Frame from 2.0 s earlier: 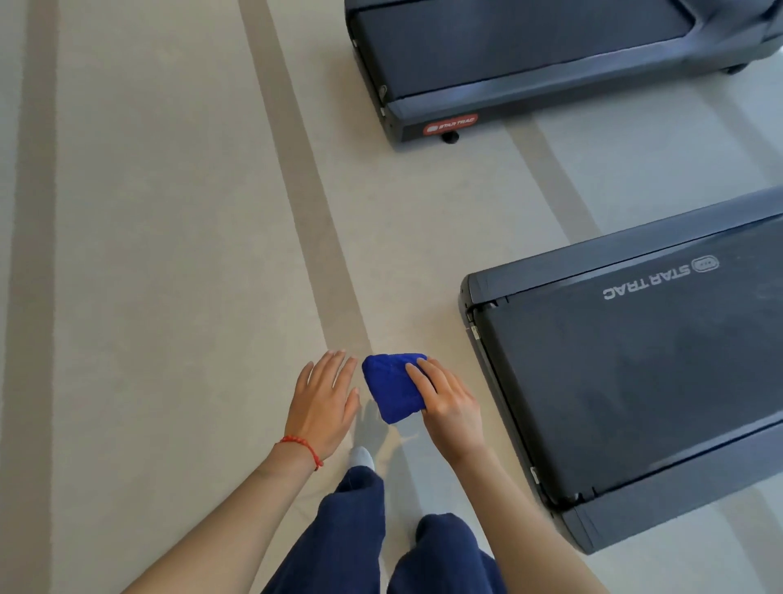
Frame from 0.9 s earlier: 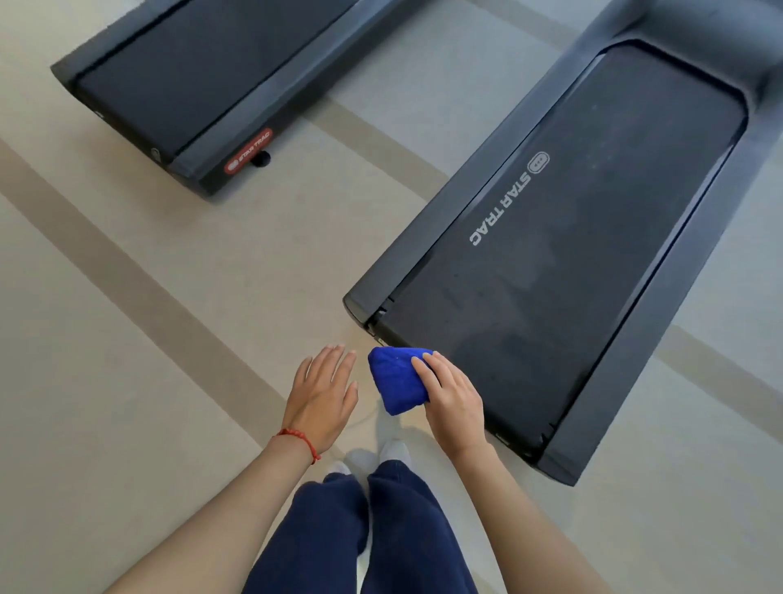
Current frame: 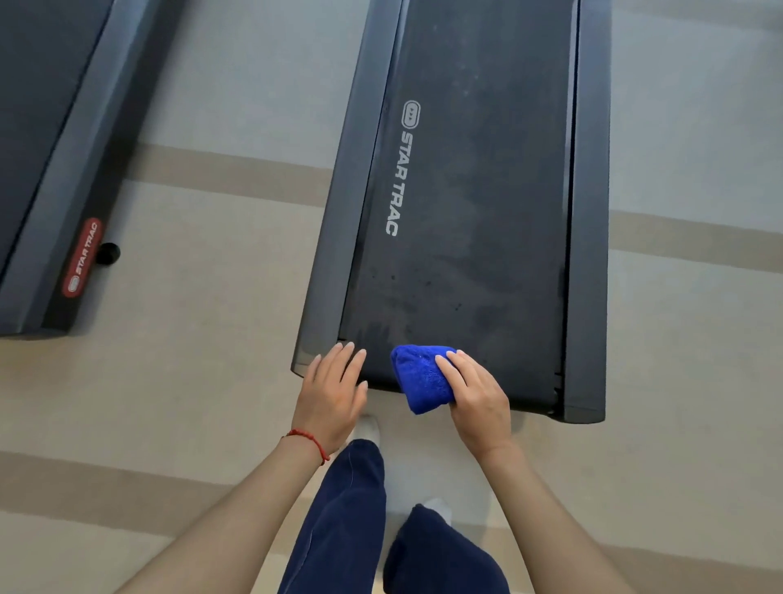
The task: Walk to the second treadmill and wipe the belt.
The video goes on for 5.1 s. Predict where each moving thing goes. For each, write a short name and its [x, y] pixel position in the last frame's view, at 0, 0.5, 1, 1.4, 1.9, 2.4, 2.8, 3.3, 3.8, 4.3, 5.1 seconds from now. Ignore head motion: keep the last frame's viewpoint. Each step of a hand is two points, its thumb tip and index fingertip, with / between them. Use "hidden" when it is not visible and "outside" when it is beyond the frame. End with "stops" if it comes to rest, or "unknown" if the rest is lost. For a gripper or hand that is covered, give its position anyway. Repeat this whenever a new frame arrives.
folded blue cloth: [427, 375] [423, 357] [415, 328] [413, 341] [412, 340] [406, 316] [403, 288] [401, 302] [403, 328] [396, 319] [391, 298]
left hand: [358, 371]/[357, 360] [374, 354]/[369, 347] [376, 337]/[371, 327] [372, 342]/[367, 329] [353, 344]/[344, 333] stops
right hand: [463, 381]/[443, 359] [450, 360]/[436, 345] [432, 327]/[421, 319] [407, 346]/[400, 337] [400, 346]/[397, 332] [396, 316]/[391, 302] [390, 294]/[387, 276] [391, 307]/[385, 294] [394, 334]/[386, 320] [387, 316]/[379, 305] [383, 305]/[374, 292]

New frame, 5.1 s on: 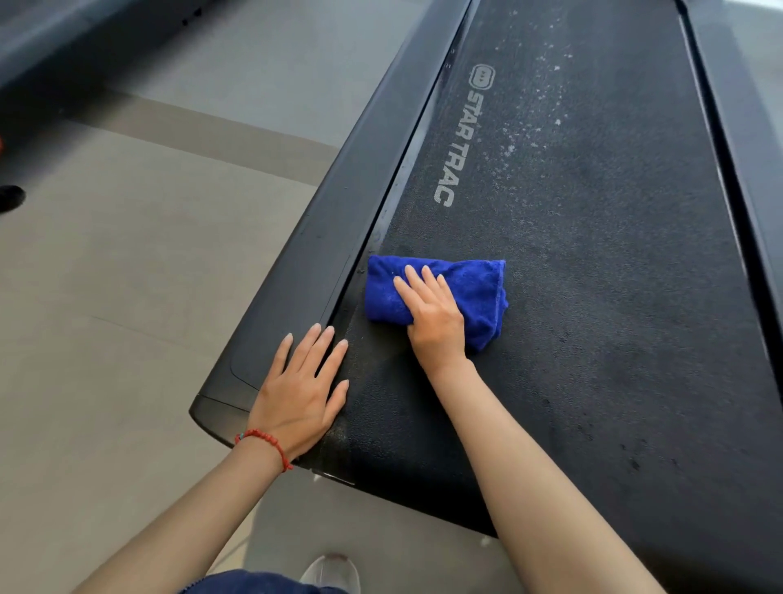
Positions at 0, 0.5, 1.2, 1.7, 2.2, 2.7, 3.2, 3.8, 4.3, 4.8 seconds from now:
folded blue cloth: [437, 296] [440, 371] [506, 438] [531, 422] [546, 326] [545, 317] [543, 412] [566, 470] [627, 464] [637, 360]
left hand: [343, 377]/[335, 344] [338, 377]/[334, 346] [397, 382]/[392, 349] [418, 388]/[412, 355] [421, 386]/[415, 352] [420, 387]/[414, 353] [419, 390]/[411, 358] [468, 411]/[462, 379] [476, 414]/[470, 377] [478, 412]/[471, 375]
right hand: [420, 305]/[402, 283] [423, 382]/[400, 356] [506, 446]/[469, 412] [525, 418]/[497, 384] [532, 323]/[512, 297] [528, 332]/[508, 301] [528, 423]/[502, 386] [562, 474]/[525, 440] [617, 467]/[588, 421] [627, 375]/[600, 331]

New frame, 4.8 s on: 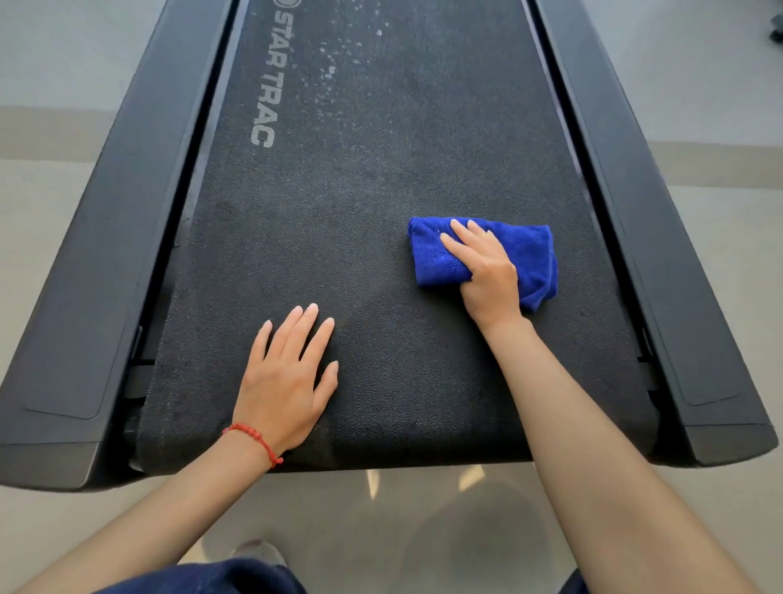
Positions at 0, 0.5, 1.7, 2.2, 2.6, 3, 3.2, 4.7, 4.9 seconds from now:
folded blue cloth: [483, 258] [480, 242] [516, 323] [516, 305] [513, 322] [493, 331] [518, 329] hidden hidden
left hand: [332, 357]/[324, 322] [331, 357]/[323, 323] [333, 359]/[323, 324] [332, 360]/[323, 325] [326, 363]/[323, 336] [290, 358]/[288, 328] [261, 378]/[263, 334] unknown
right hand: [477, 276]/[447, 240] [471, 264]/[446, 230] [510, 332]/[479, 295] [510, 313]/[480, 276] [521, 328]/[485, 295] [545, 336]/[489, 301] [603, 309]/[509, 294] unknown

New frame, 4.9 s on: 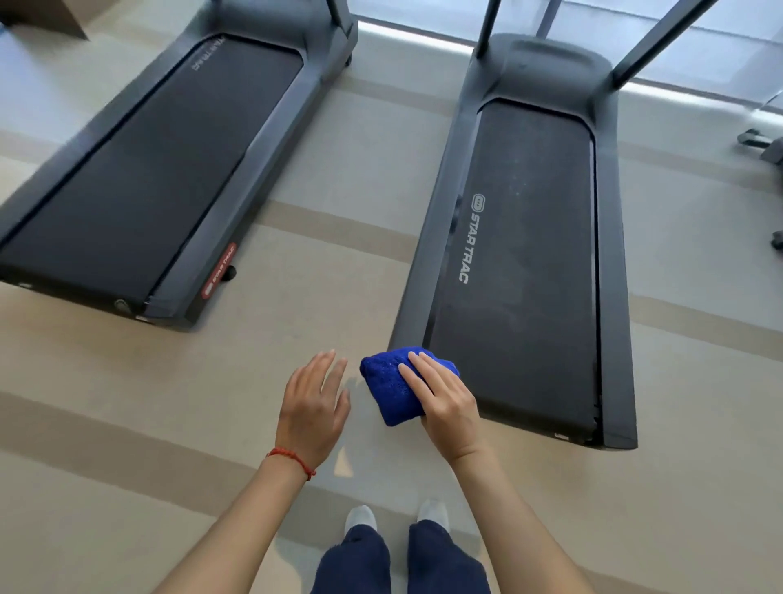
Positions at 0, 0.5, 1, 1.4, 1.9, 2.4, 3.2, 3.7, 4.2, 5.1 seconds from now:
folded blue cloth: [404, 383] [365, 313] [357, 233] [349, 208] [367, 199] [430, 195] [466, 211] [474, 220] [474, 256] [463, 267]
left hand: [343, 377]/[342, 357] [304, 302]/[304, 292] [307, 222]/[308, 218] [303, 179]/[311, 181] [329, 151]/[339, 158] [400, 153]/[407, 160] [461, 167]/[472, 174] [472, 187]/[479, 195] [484, 213]/[483, 224] [466, 240]/[473, 247]
right hand: [425, 377]/[407, 361] [371, 327]/[362, 293] [369, 234]/[358, 217] [356, 223]/[351, 190] [365, 217]/[372, 183] [436, 201]/[439, 189] [462, 225]/[478, 203] [475, 230]/[484, 221] [474, 264]/[483, 259] [460, 278]/[472, 272]

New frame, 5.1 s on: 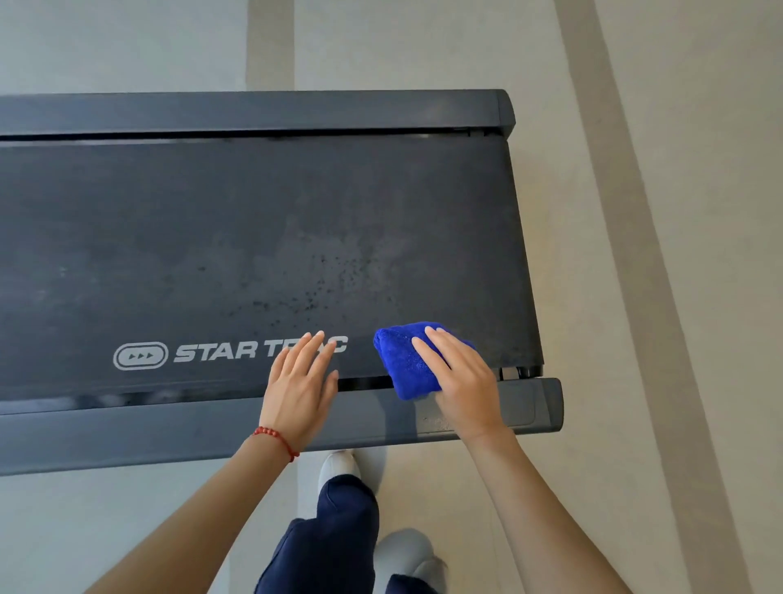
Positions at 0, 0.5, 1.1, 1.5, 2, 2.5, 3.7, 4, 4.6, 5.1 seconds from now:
folded blue cloth: [418, 359] [410, 344] [406, 346] [407, 345] [405, 339] [401, 308] [390, 295] [386, 329] [384, 344] [367, 348]
left hand: [331, 367]/[328, 347] [331, 359]/[327, 342] [333, 370]/[326, 352] [333, 379]/[324, 363] [334, 378]/[324, 359] [335, 378]/[325, 357] [334, 378]/[324, 359] [333, 378]/[323, 360] [326, 379]/[318, 360] [300, 382]/[292, 363]
right hand: [456, 360]/[422, 336] [438, 350]/[411, 328] [404, 357]/[388, 340] [401, 369]/[389, 345] [406, 349]/[379, 325] [400, 316]/[376, 294] [384, 314]/[365, 290] [382, 350]/[360, 326] [382, 357]/[356, 331] [365, 364]/[337, 340]

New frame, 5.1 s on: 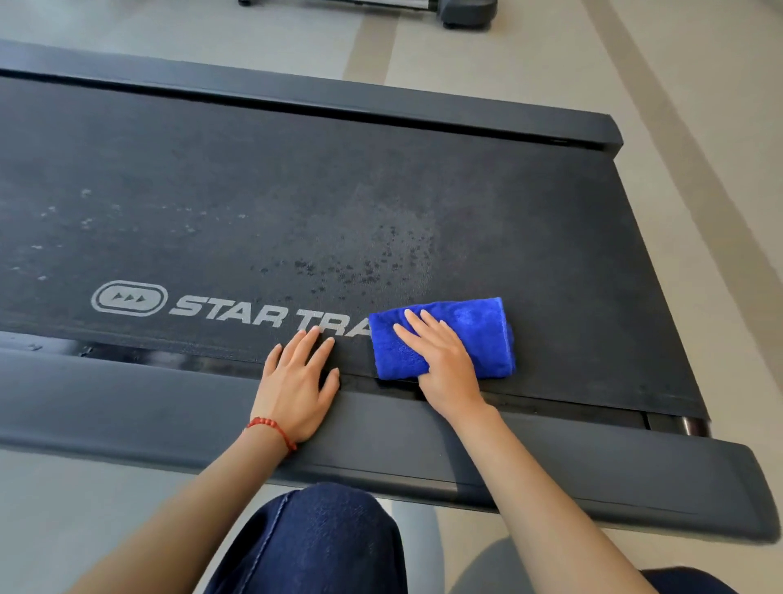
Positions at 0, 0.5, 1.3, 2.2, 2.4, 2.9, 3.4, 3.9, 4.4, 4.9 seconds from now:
folded blue cloth: [442, 339] [419, 327] [432, 221] [398, 279] [394, 300] [392, 317] [358, 334] [323, 335] [334, 306] [352, 244]
left hand: [336, 369]/[326, 349] [332, 368]/[326, 350] [333, 367]/[328, 344] [331, 367]/[326, 345] [333, 365]/[320, 338] [317, 363]/[313, 345] [234, 361]/[237, 348] [231, 364]/[236, 354] [230, 361]/[233, 350] [232, 362]/[231, 347]
right hand: [433, 365]/[399, 321] [416, 347]/[381, 308] [427, 228]/[402, 197] [379, 297]/[359, 257] [377, 319]/[354, 279] [375, 336]/[353, 292] [341, 354]/[318, 304] [317, 353]/[286, 304] [332, 319]/[299, 276] [351, 254]/[320, 220]

